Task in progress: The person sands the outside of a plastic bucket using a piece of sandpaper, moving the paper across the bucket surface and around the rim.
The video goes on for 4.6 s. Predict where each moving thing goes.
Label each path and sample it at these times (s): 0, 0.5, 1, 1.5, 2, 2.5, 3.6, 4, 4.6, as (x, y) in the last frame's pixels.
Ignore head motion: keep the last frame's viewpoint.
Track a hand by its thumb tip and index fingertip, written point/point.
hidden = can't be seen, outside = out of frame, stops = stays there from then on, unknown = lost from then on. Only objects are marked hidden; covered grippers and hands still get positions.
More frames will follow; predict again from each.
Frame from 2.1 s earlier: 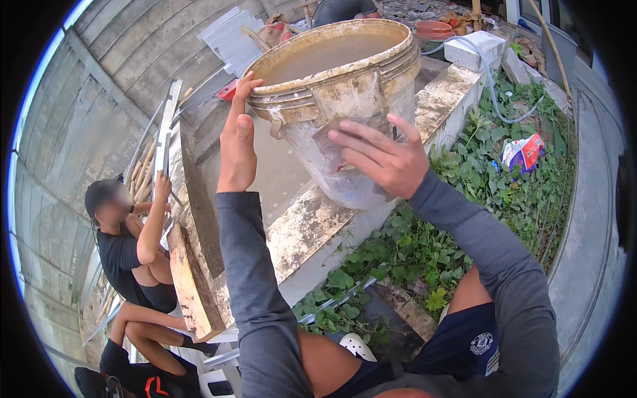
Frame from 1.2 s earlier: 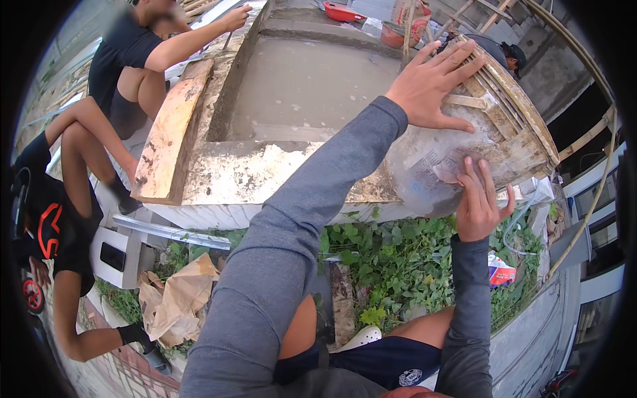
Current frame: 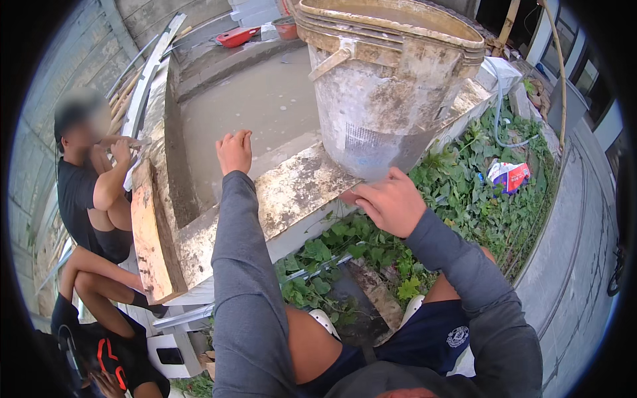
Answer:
small piece of brown sandpaper: (350, 195) (362, 199) (357, 202) (365, 204) (370, 206) (363, 214) (353, 217) (368, 218) (361, 219)
left hand: (248, 134)/(248, 134) (242, 145)/(237, 152) (251, 142)/(247, 148) (296, 163)/(273, 145) (302, 160)/(279, 149) (257, 140)/(253, 131) (327, 117)/(314, 104) (346, 108)/(317, 106) (347, 109)/(321, 104)
right hand: (362, 201)/(360, 196) (370, 209)/(373, 205) (366, 213)/(376, 212) (370, 218)/(384, 215) (378, 213)/(391, 211) (370, 221)/(382, 218) (367, 225)/(377, 223) (377, 224)/(389, 221) (371, 226)/(382, 221)

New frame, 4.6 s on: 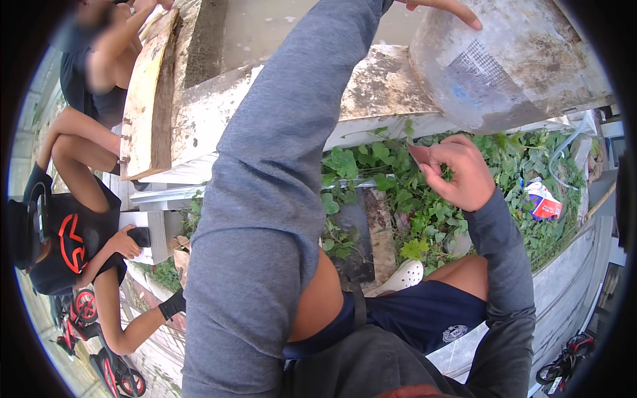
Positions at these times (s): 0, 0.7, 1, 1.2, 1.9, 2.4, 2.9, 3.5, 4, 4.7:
small piece of brown sandpaper: (420, 155) (420, 149) (412, 147) (411, 146) (411, 147) (419, 149) (419, 148) (417, 145) (423, 139) (441, 126)
left hand: (470, 28)/(428, 7) outside outside outside outside unknown
right hand: (427, 170)/(443, 171) (429, 165)/(442, 169) (421, 167)/(432, 170) (420, 166)/(436, 170) (426, 167)/(421, 161) (430, 165)/(428, 165) (429, 161)/(440, 167) (427, 160)/(438, 165) (431, 153)/(448, 161) (446, 138)/(464, 148)

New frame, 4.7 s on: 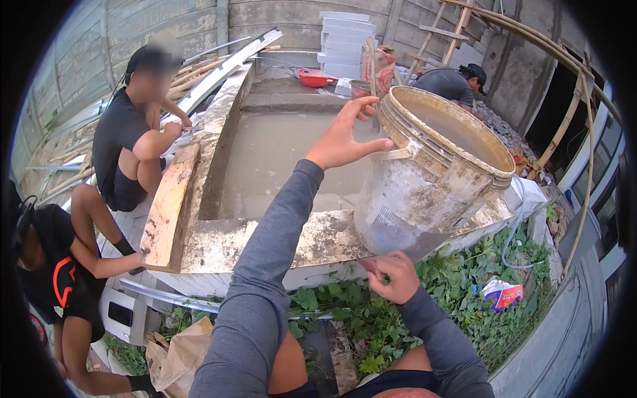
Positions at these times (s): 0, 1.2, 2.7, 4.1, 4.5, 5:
small piece of brown sandpaper: (368, 265) (365, 271) (432, 240) (399, 260) (410, 254) (391, 263)
left hand: (391, 141)/(379, 98) (333, 159)/(319, 130) (237, 386)/(266, 369) (197, 372)/(222, 363) (214, 370)/(229, 363) (207, 388)/(229, 373)
right hand: (372, 272)/(386, 276) (372, 279)/(383, 282) (434, 252)/(443, 264) (399, 271)/(390, 262) (407, 265)/(399, 255) (391, 275)/(383, 268)

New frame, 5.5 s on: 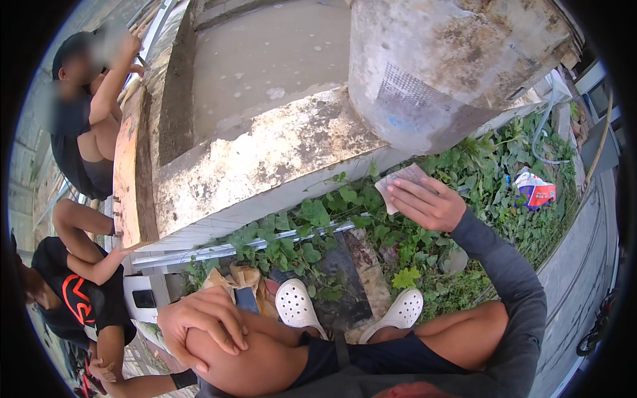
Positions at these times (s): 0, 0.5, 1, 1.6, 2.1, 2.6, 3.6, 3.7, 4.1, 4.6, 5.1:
small piece of brown sandpaper: (402, 187) (386, 201) (376, 209) (367, 220) (378, 211) (392, 187) (393, 183) (395, 180) (410, 174) (422, 155) (417, 163)
left hand: (211, 374)/(232, 351) (201, 346)/(237, 344) (203, 336)/(239, 340) (199, 341)/(235, 344) (195, 342)/(226, 350) (204, 335)/(234, 344) (200, 338)/(229, 348) (199, 339)/(228, 348) (199, 343)/(230, 351) (193, 345)/(227, 354) (196, 336)/(228, 350)
right hand: (410, 203)/(396, 196) (393, 213)/(383, 211) (383, 222)/(374, 221) (375, 231)/(365, 231) (385, 228)/(372, 223) (397, 204)/(386, 196) (401, 200)/(388, 190) (403, 197)/(390, 187) (414, 190)/(403, 181) (423, 171)/(411, 164) (425, 167)/(413, 161)

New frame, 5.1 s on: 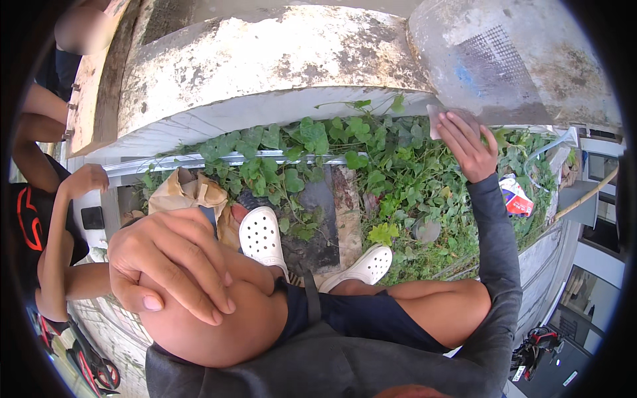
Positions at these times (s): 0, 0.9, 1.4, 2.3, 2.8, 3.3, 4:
small piece of brown sandpaper: (450, 122) (454, 117) (438, 135) (432, 127) (478, 112) (459, 52) (531, 63)
left hand: (162, 306)/(208, 319) (161, 304)/(213, 313) (170, 294)/(217, 313) (164, 300)/(218, 309) (160, 291)/(211, 300) (161, 283)/(209, 291) (159, 277)/(210, 284)
right hand: (456, 130)/(447, 119) (453, 128)/(445, 123) (443, 143)/(434, 137) (435, 139)/(427, 130) (470, 129)/(461, 114) (444, 78)/(444, 62) (522, 85)/(522, 64)

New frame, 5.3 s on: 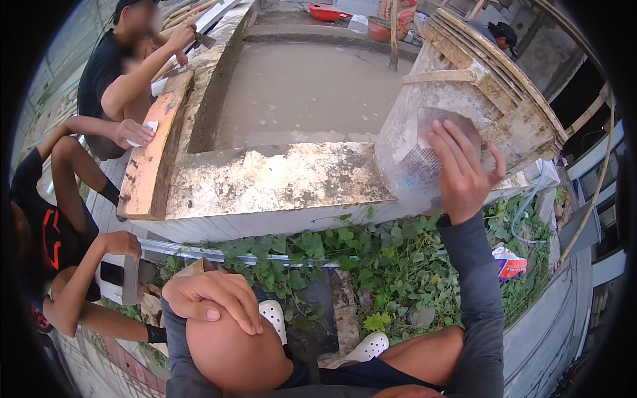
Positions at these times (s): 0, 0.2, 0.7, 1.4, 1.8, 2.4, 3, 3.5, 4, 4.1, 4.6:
small piece of brown sandpaper: (443, 134) (397, 146) (391, 147) (407, 134) (404, 146) (339, 224) (391, 119) (398, 118) (400, 136) stops
left hand: (219, 313)/(254, 330) (223, 313)/(258, 329) (213, 311)/(247, 329) (244, 295)/(275, 312) (250, 284)/(279, 300) (310, 253)/(329, 205) (402, 124)/(399, 116) (398, 139)/(410, 115) (397, 158)/(414, 128) (399, 158)/(418, 127) (393, 168)/(410, 130)
right hand: (439, 152)/(431, 142) (401, 153)/(393, 145) (386, 163)/(384, 156) (400, 152)/(397, 143) (398, 167)/(394, 157) (341, 234)/(346, 223) (365, 256)/(360, 250) (365, 258)/(360, 257) (391, 243)/(386, 237) (392, 245)/(387, 239) (387, 246)/(384, 243)

